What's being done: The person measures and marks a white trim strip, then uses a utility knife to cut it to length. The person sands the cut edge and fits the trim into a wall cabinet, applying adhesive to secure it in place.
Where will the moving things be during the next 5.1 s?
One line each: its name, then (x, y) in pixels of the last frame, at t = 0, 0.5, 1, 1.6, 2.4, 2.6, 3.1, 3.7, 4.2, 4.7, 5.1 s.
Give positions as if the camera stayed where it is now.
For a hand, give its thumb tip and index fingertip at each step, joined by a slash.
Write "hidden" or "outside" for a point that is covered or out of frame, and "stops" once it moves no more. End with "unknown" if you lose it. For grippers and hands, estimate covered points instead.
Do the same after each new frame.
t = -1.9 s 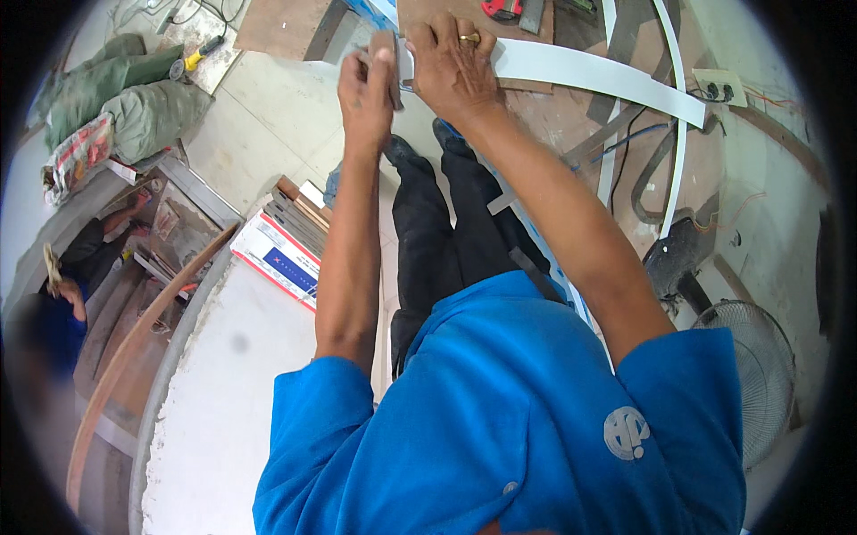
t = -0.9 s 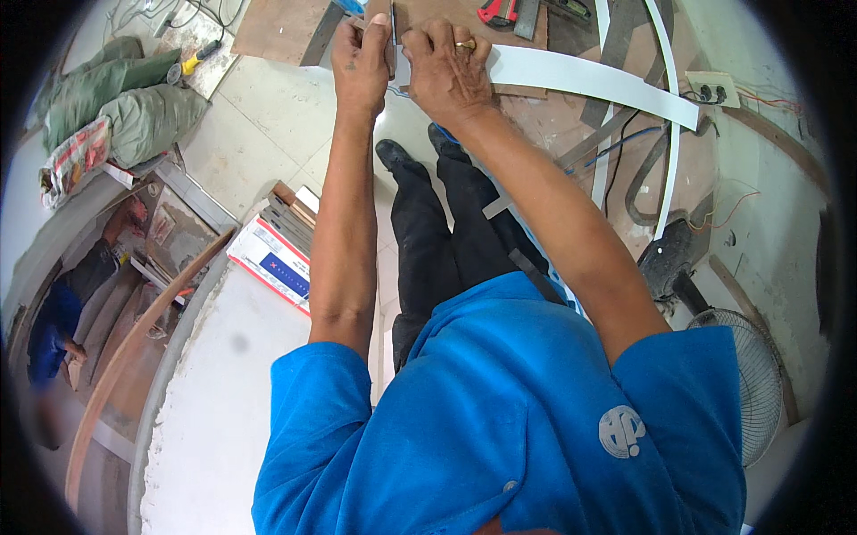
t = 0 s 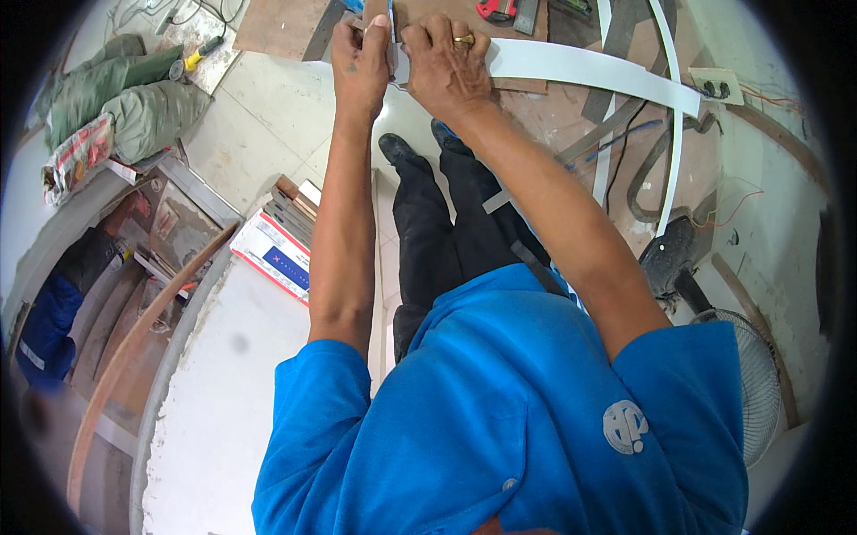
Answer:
brown sanding block: (380, 33) (376, 45) (384, 75) (386, 88) (383, 73) (356, 96) (380, 48) (380, 51) (377, 63) (372, 84) (380, 70)
left hand: (380, 21)/(377, 30) (374, 27)/(375, 40) (381, 52)/(377, 61) (382, 60)/(380, 69) (380, 61)/(377, 72) (352, 83)/(360, 95) (377, 33)/(378, 48) (379, 42)/(379, 53) (370, 45)/(375, 55) (365, 70)/(367, 79) (378, 51)/(377, 62)

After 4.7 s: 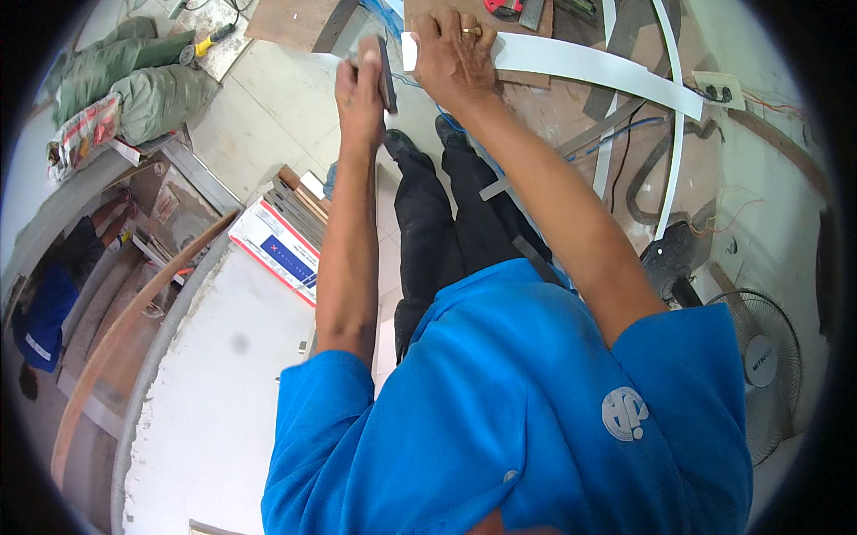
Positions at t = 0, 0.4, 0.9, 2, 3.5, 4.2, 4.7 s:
brown sanding block: (379, 74) (388, 60) (386, 128) hidden (539, 65) stops
left hand: (372, 58)/(374, 67) (387, 39)/(384, 51) (372, 108)/(382, 123) (510, 27)/outside outside unknown

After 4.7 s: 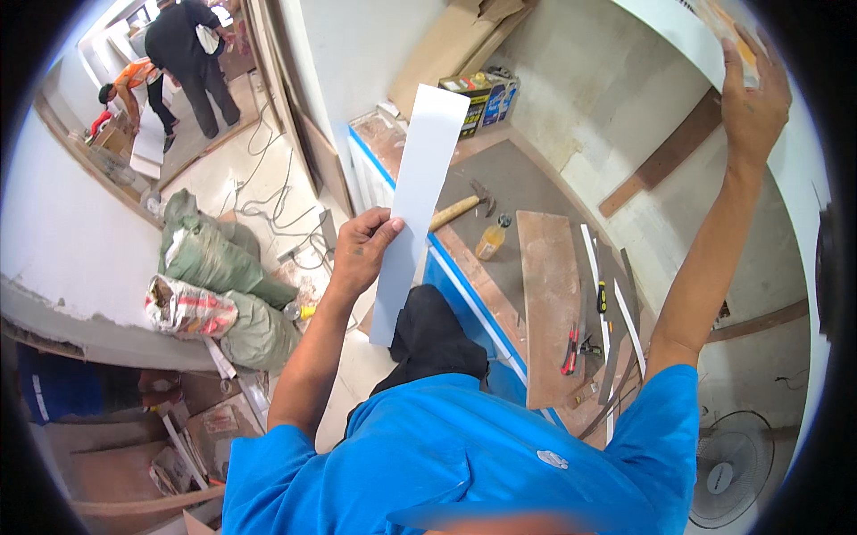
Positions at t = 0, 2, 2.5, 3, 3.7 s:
wide white trim strip: (415, 207) outside outside hidden hidden

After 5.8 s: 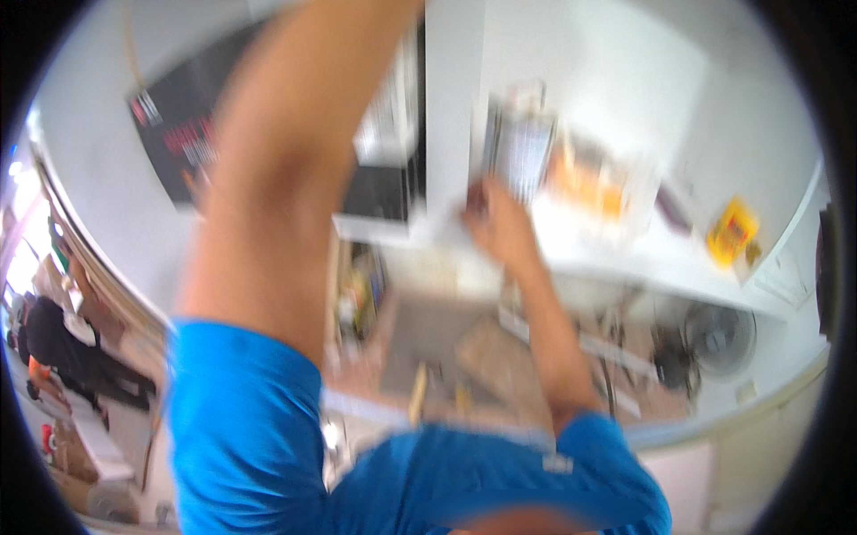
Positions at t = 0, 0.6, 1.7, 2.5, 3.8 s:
wide white trim strip: (454, 53) (464, 6) (461, 2) (467, 2) outside

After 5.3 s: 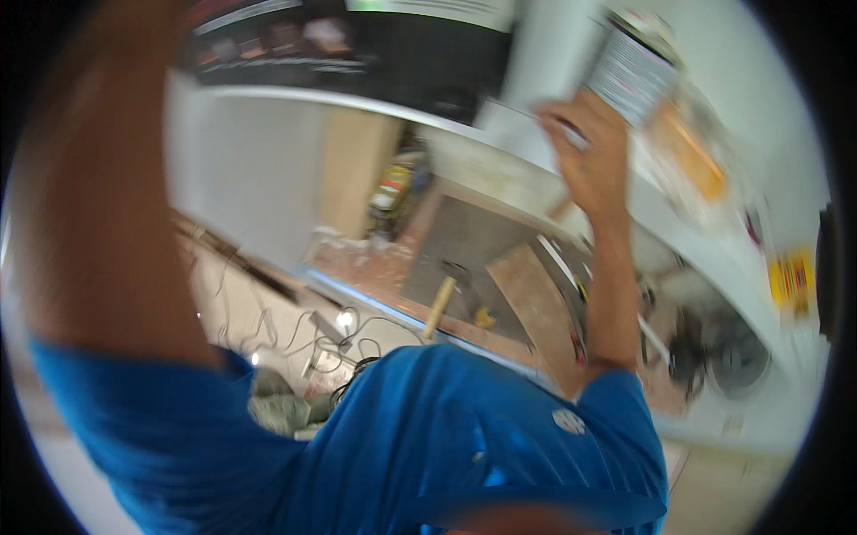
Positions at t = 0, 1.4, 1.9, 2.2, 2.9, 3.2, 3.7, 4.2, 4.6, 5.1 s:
wide white trim strip: (552, 27) outside hidden hidden hidden hidden hidden hidden hidden hidden
right hand: (548, 122)/(546, 113) (534, 132)/(518, 102) (608, 88)/(605, 63) unknown

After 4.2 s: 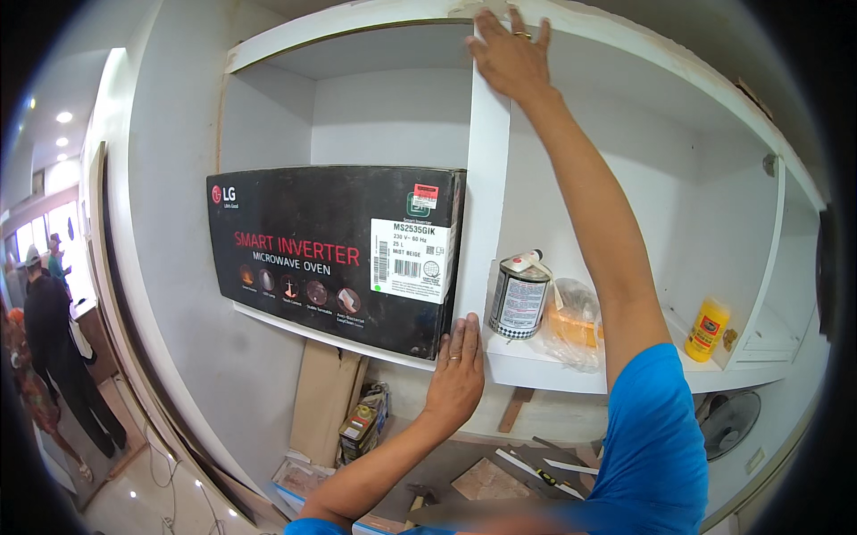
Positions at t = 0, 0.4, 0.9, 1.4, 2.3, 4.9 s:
wide white trim strip: (486, 185) (485, 185) (486, 184) (488, 184) (482, 189) (469, 253)
right hand: (479, 39)/(491, 16) (491, 69)/(483, 40) (486, 60)/(489, 32) (485, 55)/(490, 27) (471, 118)/(490, 78) (458, 125)/(479, 83)

